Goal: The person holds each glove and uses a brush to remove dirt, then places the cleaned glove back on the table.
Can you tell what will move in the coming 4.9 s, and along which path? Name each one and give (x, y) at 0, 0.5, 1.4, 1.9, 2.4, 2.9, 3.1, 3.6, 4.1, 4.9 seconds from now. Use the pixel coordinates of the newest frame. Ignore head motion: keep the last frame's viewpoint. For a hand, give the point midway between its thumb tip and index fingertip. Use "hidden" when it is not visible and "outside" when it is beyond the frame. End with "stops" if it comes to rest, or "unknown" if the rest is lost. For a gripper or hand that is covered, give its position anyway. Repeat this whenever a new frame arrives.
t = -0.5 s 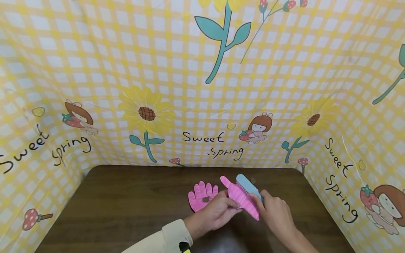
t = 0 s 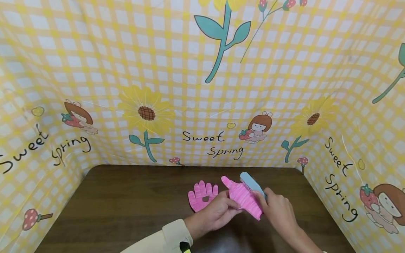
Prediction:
pink knit glove: (242, 197) (242, 197) (244, 199) (243, 196) (238, 190) (239, 192) (240, 193) (236, 189) (238, 193) (237, 194)
light blue brush: (255, 186) (254, 186) (253, 183) (260, 182) (246, 189) (252, 184) (254, 183) (243, 191) (247, 184) (249, 186)
left hand: (236, 196) (235, 195) (235, 198) (234, 196) (232, 188) stops
right hand: (252, 197) (250, 196) (250, 191) (256, 191) (247, 200) (250, 194) (251, 193) (244, 201) (246, 196) (247, 197)

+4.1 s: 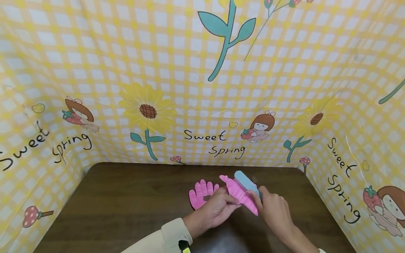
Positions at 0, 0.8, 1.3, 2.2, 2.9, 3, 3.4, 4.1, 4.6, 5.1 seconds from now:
light blue brush: (249, 184) (251, 186) (250, 187) (243, 192) (254, 183) (254, 183) (244, 192) (255, 183) (248, 188) (250, 187)

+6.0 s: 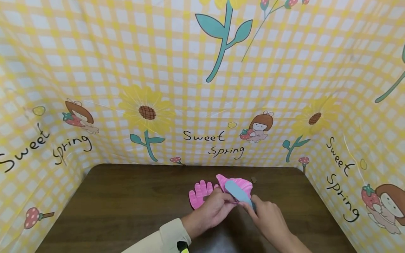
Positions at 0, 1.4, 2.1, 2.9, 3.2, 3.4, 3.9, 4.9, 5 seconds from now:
pink knit glove: (236, 188) (241, 193) stops
pink knit glove: (201, 195) (201, 195) (201, 195) (201, 195) (201, 195) (201, 195) (211, 199) (213, 198) (214, 198)
light blue brush: (240, 194) (263, 183) (265, 187) (261, 188) (262, 190) (262, 190) (262, 193) (260, 195) (260, 195)
left hand: (229, 190) (231, 190) (228, 189) (187, 190) (192, 191) (194, 191) (197, 195) (198, 191) (198, 190)
right hand: (241, 204) (259, 192) (260, 196) (256, 197) (258, 198) (257, 199) (258, 201) (257, 205) (257, 205)

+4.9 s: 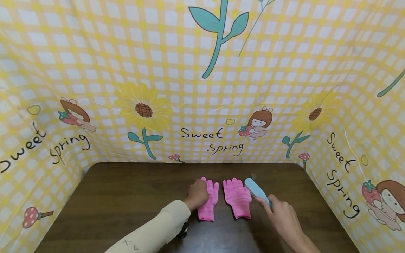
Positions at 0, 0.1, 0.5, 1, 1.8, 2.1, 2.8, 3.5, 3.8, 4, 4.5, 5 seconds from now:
pink knit glove: (208, 199) (208, 199) (209, 198) (210, 196) (210, 178) (215, 178) (237, 189) (251, 191) stops
light blue brush: (259, 193) (259, 193) (259, 192) (259, 191) (259, 192) (260, 192) (252, 185) (263, 185) (266, 184) (268, 184) (260, 187) (261, 185)
left hand: (197, 188) (197, 187) (196, 185) (203, 186) (203, 170) (207, 168) (234, 182) (244, 184) stops
right hand: (255, 202) (255, 203) (255, 203) (255, 202) (255, 202) (255, 202) (249, 195) (261, 195) (263, 195) (265, 194) (257, 198) (259, 196)

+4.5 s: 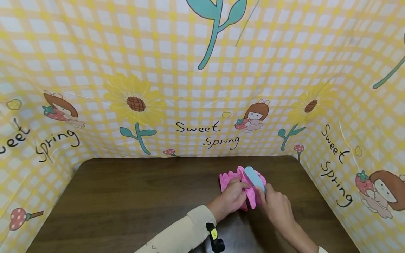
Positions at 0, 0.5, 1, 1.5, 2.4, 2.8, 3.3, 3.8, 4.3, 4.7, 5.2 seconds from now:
light blue brush: (256, 181) (258, 178) (264, 177) (266, 172) (262, 175) (267, 174) (253, 180) (258, 177) (266, 170) (254, 179) (261, 176)
right hand: (254, 192) (256, 189) (260, 187) (261, 182) (258, 185) (263, 184) (249, 191) (255, 186) (259, 180) (251, 191) (256, 186)

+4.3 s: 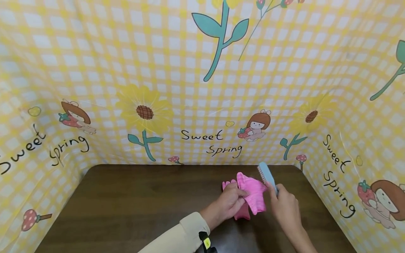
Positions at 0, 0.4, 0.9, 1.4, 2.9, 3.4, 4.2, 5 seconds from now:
light blue brush: (268, 177) (257, 186) (263, 183) (267, 181) (264, 181) (259, 183) (261, 185) (254, 188)
right hand: (261, 187) (253, 197) (259, 193) (263, 190) (260, 192) (256, 195) (259, 195) (250, 200)

